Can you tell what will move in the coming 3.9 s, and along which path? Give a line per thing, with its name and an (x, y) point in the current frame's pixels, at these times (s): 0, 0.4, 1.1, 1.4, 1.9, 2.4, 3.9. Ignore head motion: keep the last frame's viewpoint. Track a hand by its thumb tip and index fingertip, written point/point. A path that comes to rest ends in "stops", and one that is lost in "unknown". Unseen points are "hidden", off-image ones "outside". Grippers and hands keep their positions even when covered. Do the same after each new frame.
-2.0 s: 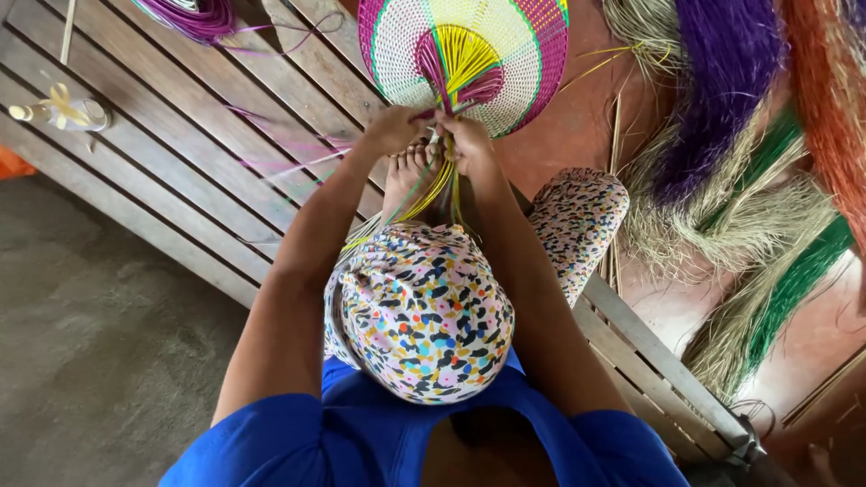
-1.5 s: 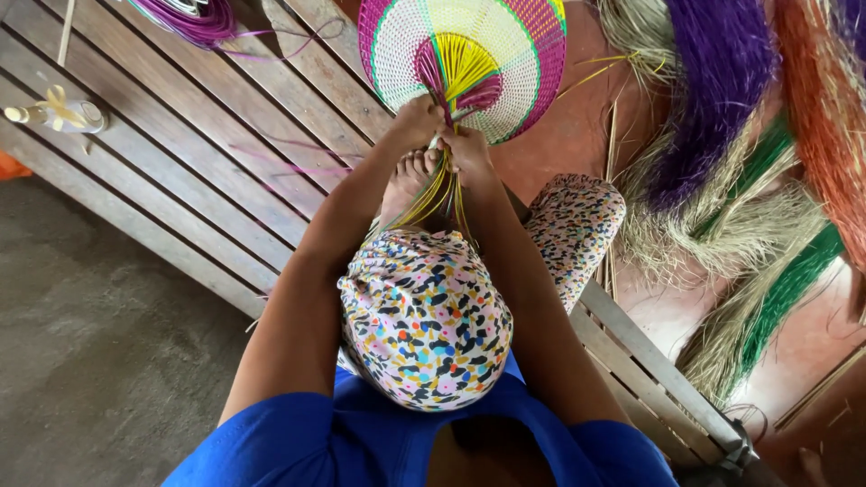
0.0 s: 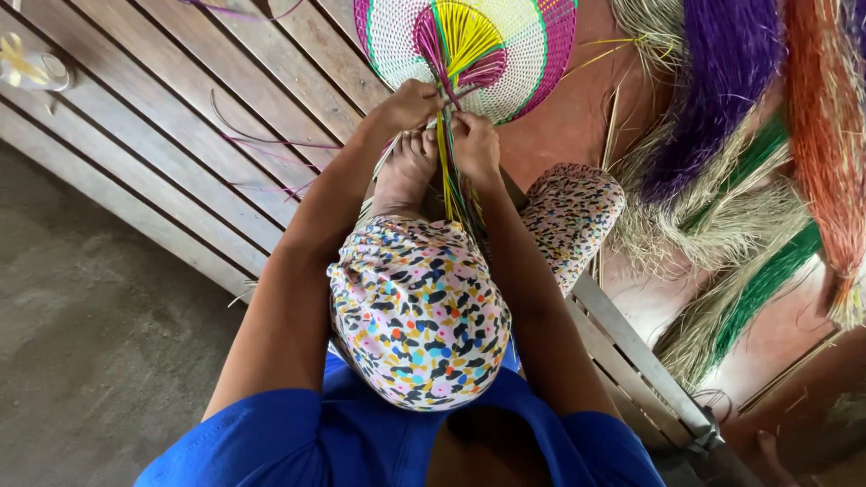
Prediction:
right hand: (454, 119)/(452, 115) (442, 137)/(450, 155) (449, 103)/(458, 113) (435, 155)/(449, 159) (451, 98)/(450, 101) (439, 126)/(446, 133) (446, 100)/(447, 95)

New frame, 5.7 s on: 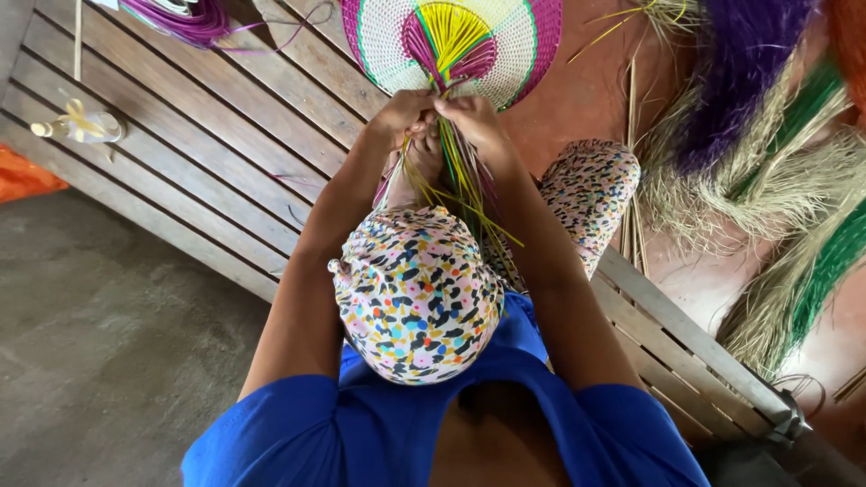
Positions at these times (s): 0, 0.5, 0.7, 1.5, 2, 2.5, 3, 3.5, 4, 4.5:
round woven fan with loose colored strands: (451, 37) (451, 47) (452, 42) (452, 33) (457, 31) (458, 33) (459, 39) (459, 43) (455, 46) (480, 43)
left hand: (438, 98)/(439, 117) (432, 95)/(430, 105) (432, 97)/(430, 106) (433, 98)/(432, 105) (437, 99)/(437, 100) (439, 99)/(436, 102) (442, 100)/(441, 104) (400, 159)/(403, 154) (402, 143)/(417, 131) (453, 113)/(449, 113)
right hand: (437, 104)/(442, 113) (446, 118)/(446, 127) (446, 111)/(454, 123) (441, 124)/(441, 138) (437, 121)/(440, 129) (443, 156)/(444, 172) (465, 78)/(463, 106) (444, 108)/(440, 115) (440, 115)/(438, 118) (463, 114)/(459, 117)

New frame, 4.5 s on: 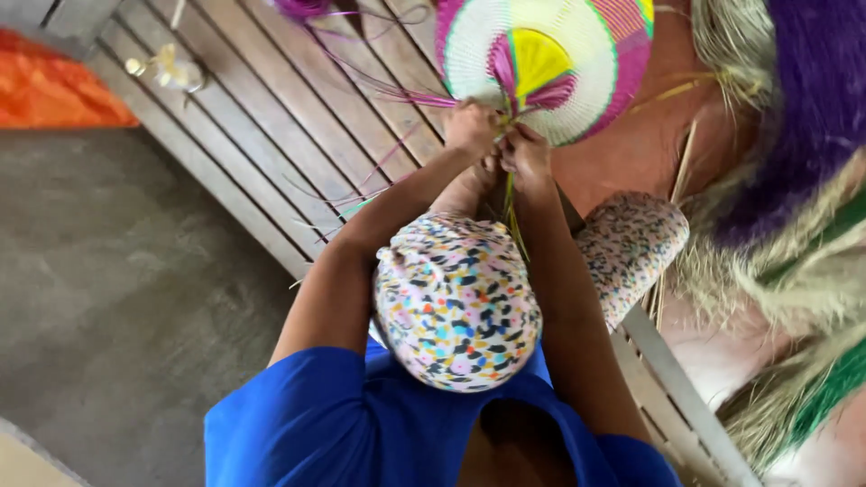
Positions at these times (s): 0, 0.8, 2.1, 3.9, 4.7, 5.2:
left hand: (495, 124)/(492, 122) (501, 118)/(491, 114) (497, 114)/(487, 111) (274, 77)/(204, 76) (510, 110)/(500, 124) (512, 113)/(502, 124)
right hand: (506, 126)/(501, 127) (508, 118)/(513, 126) (505, 114)/(504, 126) (496, 111)/(500, 123) (542, 249)/(548, 259) (548, 138)/(535, 123)

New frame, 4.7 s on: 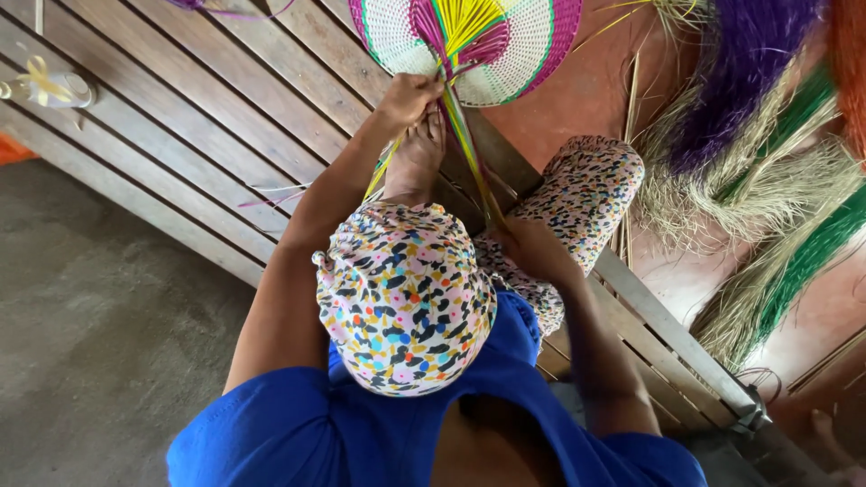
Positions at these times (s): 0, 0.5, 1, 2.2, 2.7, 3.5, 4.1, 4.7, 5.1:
left hand: (442, 88)/(434, 104) (445, 90)/(437, 104) (445, 95)/(435, 107) (444, 86)/(438, 112) (452, 93)/(439, 113) (437, 107)/(437, 105) (442, 96)/(439, 99) (445, 98)/(443, 100) (445, 89)/(438, 104)
right hand: (497, 230)/(505, 239) (482, 115)/(467, 100) (449, 109)/(453, 123) (471, 86)/(485, 103) (448, 85)/(446, 119) (436, 114)/(425, 66) (465, 182)/(460, 172) (448, 134)/(459, 141) (443, 125)/(440, 142)

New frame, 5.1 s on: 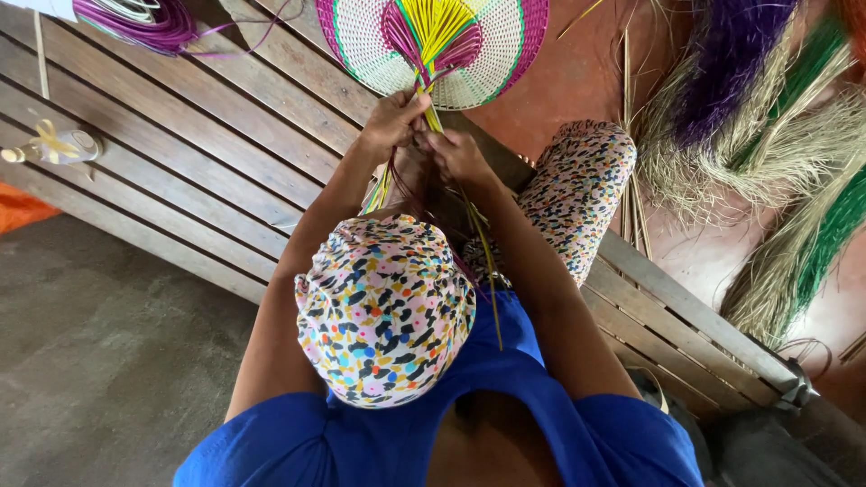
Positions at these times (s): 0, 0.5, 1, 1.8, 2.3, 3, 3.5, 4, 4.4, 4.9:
left hand: (427, 95)/(422, 110) (409, 98)/(411, 105) (414, 110)/(409, 116) (404, 151)/(419, 128) (408, 120)/(402, 120) (405, 116)/(401, 127) (437, 84)/(424, 79) (413, 116)/(415, 86) (415, 112)/(399, 106) (412, 136)/(421, 154)
right hand: (429, 130)/(429, 147) (419, 122)/(423, 133) (409, 93)/(423, 112) (421, 114)/(427, 132) (419, 111)/(422, 131) (420, 114)/(426, 128) (421, 110)/(432, 127) (423, 108)/(429, 122) (420, 110)/(425, 120) (415, 107)/(417, 119)

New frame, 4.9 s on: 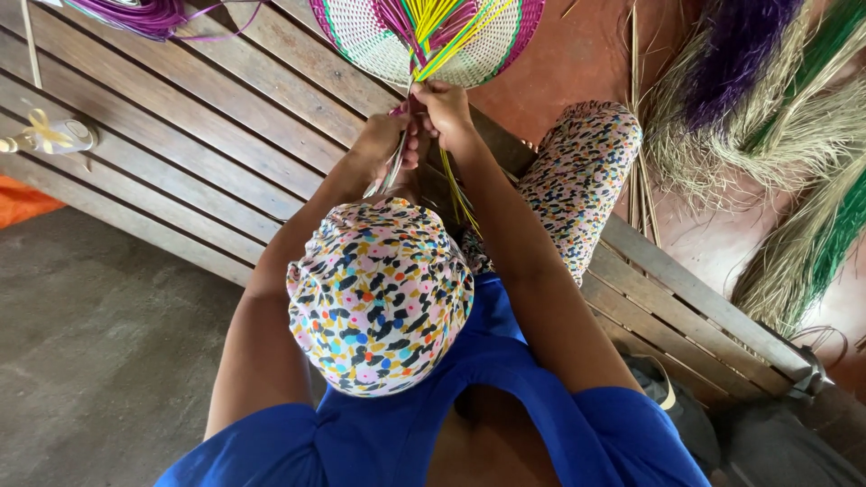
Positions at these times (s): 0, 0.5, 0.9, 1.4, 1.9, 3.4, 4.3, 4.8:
left hand: (408, 116)/(418, 134) (437, 76)/(432, 44) (329, 151)/(348, 156) (421, 67)/(416, 83) (419, 89)/(424, 97) (426, 86)/(428, 106) (424, 87)/(422, 109) (423, 82)/(428, 103)
right hand: (411, 87)/(414, 99) (420, 98)/(417, 104) (414, 94)/(411, 98) (420, 87)/(424, 97) (523, 210)/(517, 204) (480, 25)/(441, 37) (428, 79)/(433, 94) (412, 124)/(432, 147)

